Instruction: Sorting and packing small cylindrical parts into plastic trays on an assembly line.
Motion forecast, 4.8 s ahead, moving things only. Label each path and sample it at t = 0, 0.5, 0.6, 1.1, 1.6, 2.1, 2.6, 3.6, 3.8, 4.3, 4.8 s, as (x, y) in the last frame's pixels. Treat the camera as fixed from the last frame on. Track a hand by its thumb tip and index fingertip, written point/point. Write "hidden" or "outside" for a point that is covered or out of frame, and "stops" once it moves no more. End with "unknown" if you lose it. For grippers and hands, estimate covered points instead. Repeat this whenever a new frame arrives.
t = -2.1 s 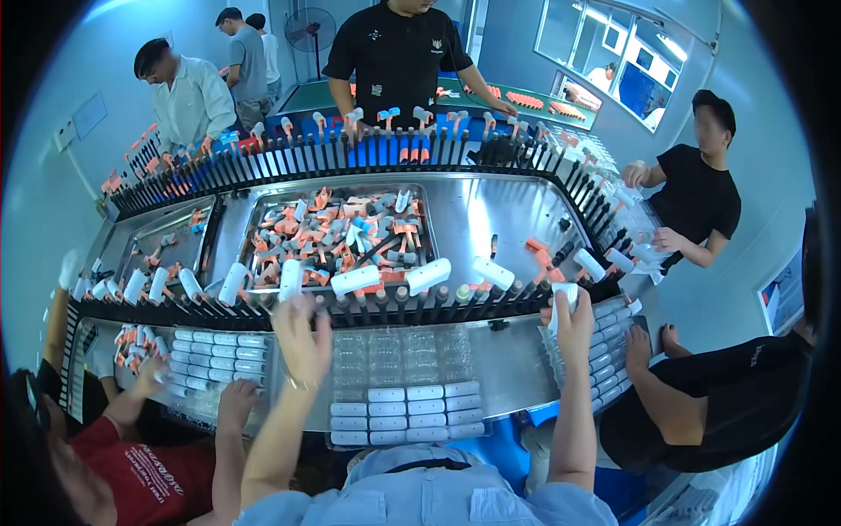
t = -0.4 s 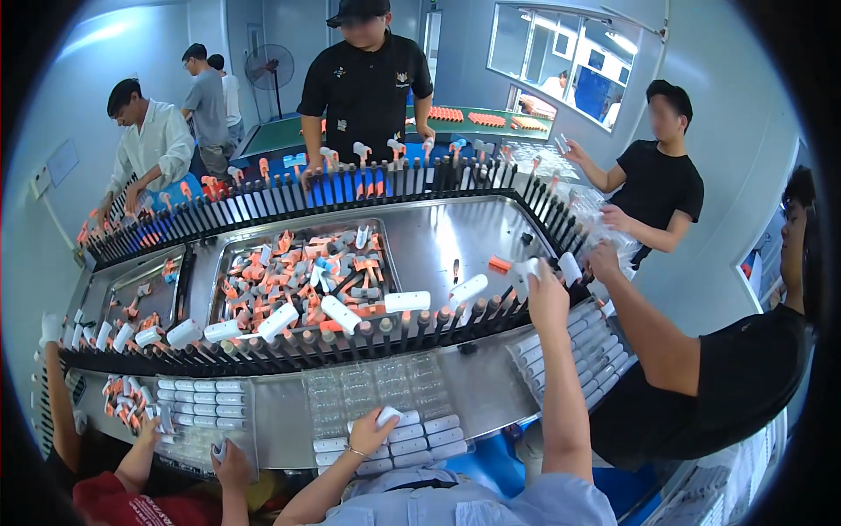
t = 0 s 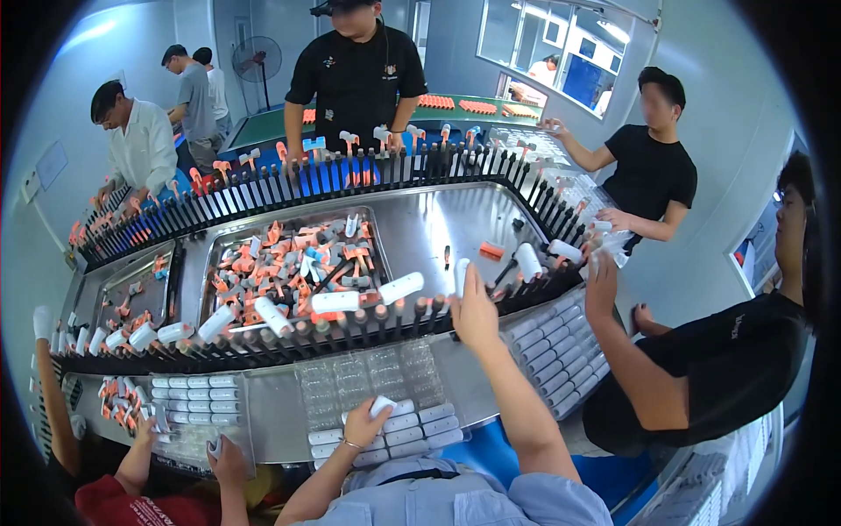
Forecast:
white plastic shell: (381, 406) (374, 412) (376, 410) (378, 405) (379, 407) (367, 399) (379, 352) (310, 290) (225, 316) hidden hidden
white plastic shell: (463, 276) (374, 302) (374, 302) (374, 302) hidden hidden hidden hidden hidden hidden hidden
white plastic shell: (436, 412) (436, 412) (436, 412) (492, 336) (448, 280) (381, 293) (381, 293) hidden hidden hidden hidden
white plastic shell: (401, 408) (401, 408) (401, 408) (401, 408) (401, 408) (401, 408) (393, 406) (437, 256) (405, 256) hidden hidden
white plastic shell: hidden hidden hidden hidden hidden hidden hidden (351, 417) (357, 416) (369, 412) (367, 401)
left hand: (391, 411)/(383, 406) (390, 413)/(378, 411) (388, 413)/(376, 408) (387, 409)/(378, 403) (389, 409)/(378, 401) (378, 401)/(373, 393) (389, 343)/(381, 337) (319, 306)/(290, 293) (351, 381)/(343, 370) (377, 414)/(373, 405) (373, 406)/(364, 397)
right hand: (458, 301)/(475, 270) (433, 429)/(427, 414) (431, 424)/(426, 410) (497, 340)/(502, 323) (444, 292)/(443, 270) (407, 323)/(411, 296) (396, 409)/(396, 400) (430, 266)/(441, 260) (405, 268)/(409, 245) (418, 382)/(417, 370) (437, 426)/(433, 413)

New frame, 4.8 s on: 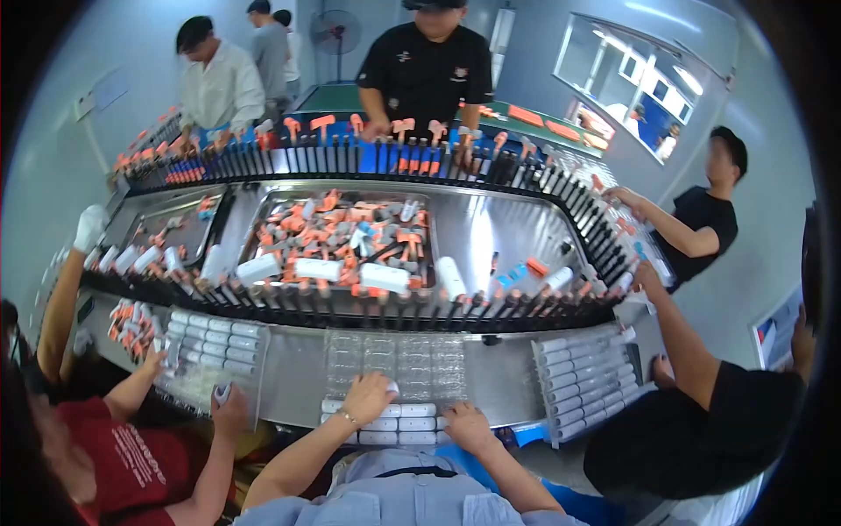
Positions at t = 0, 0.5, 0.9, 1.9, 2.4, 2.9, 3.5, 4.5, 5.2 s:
white plastic shell: (390, 388) (398, 385) (399, 386) (403, 372) (511, 282) (455, 277) (359, 266) hidden hidden
white plastic shell: (447, 422) (543, 336) (528, 277) (505, 280) hidden hidden hidden hidden hidden
white plastic shell: (418, 410) (418, 410) (418, 410) (418, 410) (449, 382) (542, 362) (525, 277) (471, 282) hidden
white plastic shell: (418, 423) (418, 423) (418, 423) (418, 423) (418, 423) (418, 423) (418, 423) (426, 406) (498, 277)
white plastic shell: (380, 409) (380, 409) (380, 409) (380, 409) (380, 409) (380, 409) (380, 409) (392, 407) (387, 390)
left hand: (394, 394)/(388, 382) (409, 390)/(397, 378) (410, 390)/(397, 380) (414, 377)/(406, 364) (510, 297)/(516, 274) (458, 287)/(448, 270) (366, 275)/(344, 259) (390, 415)/(391, 402) (393, 397)/(383, 381)
right hand: (449, 430)/(449, 417) (548, 333)/(554, 320) (519, 273)/(534, 266) (419, 412)/(420, 400) (448, 384)/(448, 388) (542, 358)/(545, 356) (525, 283)/(531, 270) (433, 414)/(438, 400) (488, 322)/(503, 293)

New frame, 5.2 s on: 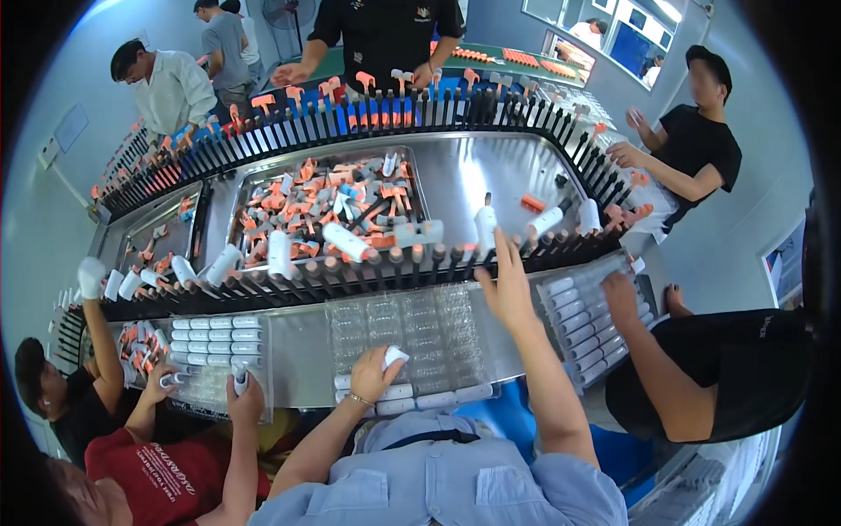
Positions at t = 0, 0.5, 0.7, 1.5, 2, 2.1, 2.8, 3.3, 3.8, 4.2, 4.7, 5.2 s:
white plastic shell: (393, 358) (397, 352) (399, 349) (408, 344) (398, 347) (403, 346) (402, 340) (403, 341) (383, 338) (387, 334) stops
white plastic shell: (473, 393) (473, 388) (473, 383) (528, 215) (466, 229) (466, 229) hidden hidden hidden hidden hidden hidden
white plastic shell: (435, 400) (435, 400) (435, 400) (435, 400) (435, 400) (435, 400) (531, 269) (489, 203) (435, 229) hidden hidden hidden
white plastic shell: (396, 392) (396, 392) (396, 392) (396, 392) (396, 392) (396, 392) (396, 392) (396, 392) (396, 392) (412, 358) (435, 209) (357, 239)
left hand: (400, 364)/(387, 349) (403, 355)/(391, 345) (406, 353)/(393, 344) (412, 349)/(398, 339) (406, 348)/(394, 342) (408, 349)/(395, 343) (407, 342)/(394, 337) (409, 345)/(397, 338) (387, 332)/(382, 332) (391, 331)/(383, 330) (395, 329)/(386, 330) (399, 330)/(388, 330)
right hand: (486, 272)/(497, 239) (479, 396)/(476, 382) (483, 389)/(480, 378) (529, 223)/(529, 201) (457, 343)/(459, 338) (450, 383)/(449, 377) (530, 282)/(538, 268) (487, 212)/(499, 197) (411, 377)/(411, 371) (418, 365)/(420, 351) (437, 220)/(446, 205) (378, 250)/(362, 219)

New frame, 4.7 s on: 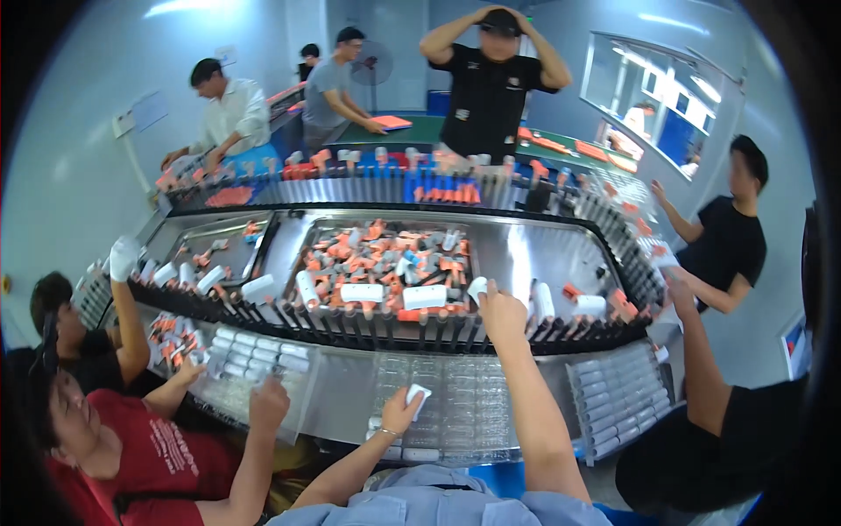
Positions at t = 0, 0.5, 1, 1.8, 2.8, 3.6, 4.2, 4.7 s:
white plastic shell: (417, 397) (416, 397) (415, 397) (503, 289) hidden hidden hidden hidden
white plastic shell: (478, 288) (404, 301) hidden hidden hidden hidden hidden hidden
white plastic shell: (420, 455) (420, 455) (420, 455) (419, 453) (473, 298) (500, 305) hidden hidden
white plastic shell: hidden hidden hidden (396, 425) (395, 427) (400, 390) (486, 285) (418, 298)
white plastic shell: hidden hidden hidden (394, 439) (394, 439) (446, 414) (486, 391) (473, 290)
left hand: (420, 395)/(412, 394) (424, 397)/(414, 395) (420, 393)/(414, 396) (505, 304)/(493, 295) (392, 434)/(394, 423) (410, 393)/(396, 382) (492, 294)/(481, 290) (420, 388)/(419, 380)
right hand: (481, 299)/(492, 286) (419, 317)/(410, 285) (430, 440)/(434, 435) (430, 460)/(428, 446) (482, 310)/(475, 280) (397, 440)/(398, 432) (484, 389)/(487, 382) (473, 295)/(487, 278)

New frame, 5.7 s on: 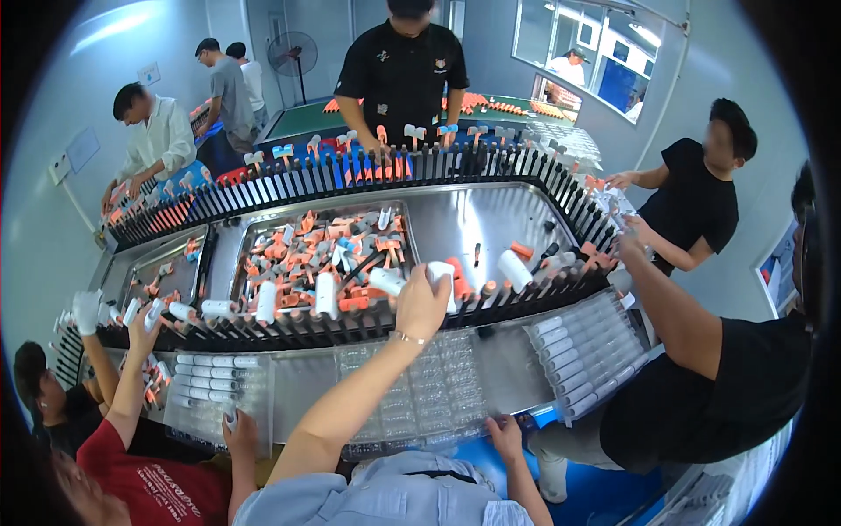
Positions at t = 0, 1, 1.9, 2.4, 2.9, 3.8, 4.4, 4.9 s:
clear plastic tray: (410, 389) (510, 471) hidden hidden hidden hidden hidden hidden
left hand: (447, 285)/(428, 277) (377, 268)/(364, 261) (593, 522)/(594, 521) outside outside outside (620, 517)/(615, 519) (592, 485)/(588, 487)
right hand: (488, 421)/(503, 417) (563, 495)/(565, 489) unknown

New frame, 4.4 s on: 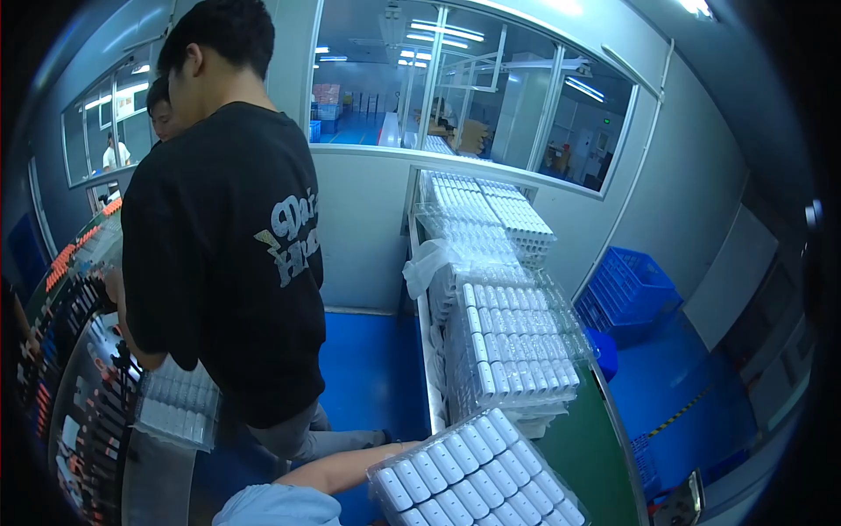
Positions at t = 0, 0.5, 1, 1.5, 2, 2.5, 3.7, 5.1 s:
stack of trays full of white shells: (473, 484) (435, 490) (332, 511) (217, 520) outside outside stops
white plastic shell: hidden hidden hidden (143, 494) (143, 494) (143, 494) (120, 476) hidden
white plastic shell: hidden hidden hidden (236, 431) (236, 431) (100, 472) hidden hidden
left hand: (382, 428)/(386, 431) (320, 448)/(326, 450) outside outside unknown
right hand: (485, 495)/(486, 485) (466, 470)/(466, 458) (339, 504)/(335, 493) (247, 512)/(240, 500) (187, 478)/(178, 467) (107, 469)/(99, 461) unknown

